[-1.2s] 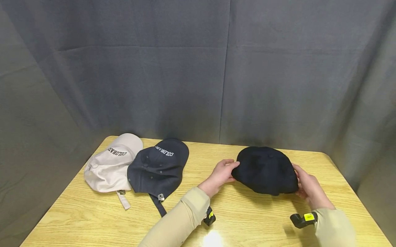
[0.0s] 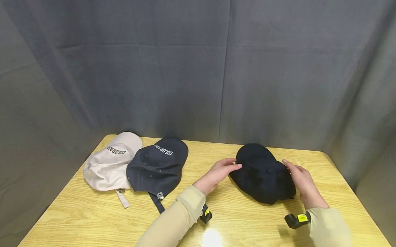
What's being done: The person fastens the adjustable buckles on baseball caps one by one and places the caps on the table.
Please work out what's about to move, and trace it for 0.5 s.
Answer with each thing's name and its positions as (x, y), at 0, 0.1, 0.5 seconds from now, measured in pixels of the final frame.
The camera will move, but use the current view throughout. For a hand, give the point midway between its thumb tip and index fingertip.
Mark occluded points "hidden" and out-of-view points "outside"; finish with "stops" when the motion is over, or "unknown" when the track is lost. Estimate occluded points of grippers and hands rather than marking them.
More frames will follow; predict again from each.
left hand: (237, 160) (234, 156) (223, 143)

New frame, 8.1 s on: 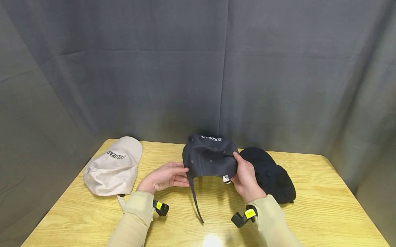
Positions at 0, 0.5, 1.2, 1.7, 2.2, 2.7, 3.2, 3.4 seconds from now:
navy Colorado baseball cap: hidden (211, 153) (209, 142) (208, 138) (208, 136) stops

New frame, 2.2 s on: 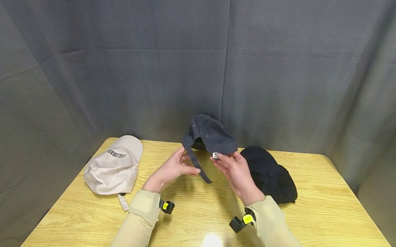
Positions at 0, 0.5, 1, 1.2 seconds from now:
left hand: (200, 155) (198, 158) (192, 150) (192, 149)

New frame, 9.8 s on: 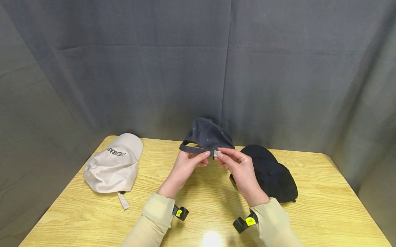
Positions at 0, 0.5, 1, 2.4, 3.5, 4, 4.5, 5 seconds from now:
left hand: (208, 151) (209, 152) (209, 151) (204, 148) (187, 140) stops

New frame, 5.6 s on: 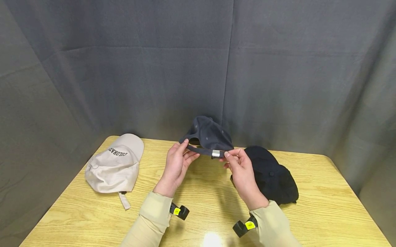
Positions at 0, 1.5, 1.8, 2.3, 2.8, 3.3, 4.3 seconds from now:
right hand: (226, 153) (208, 160) (211, 156) (215, 152) (219, 148) (222, 150) (223, 150)

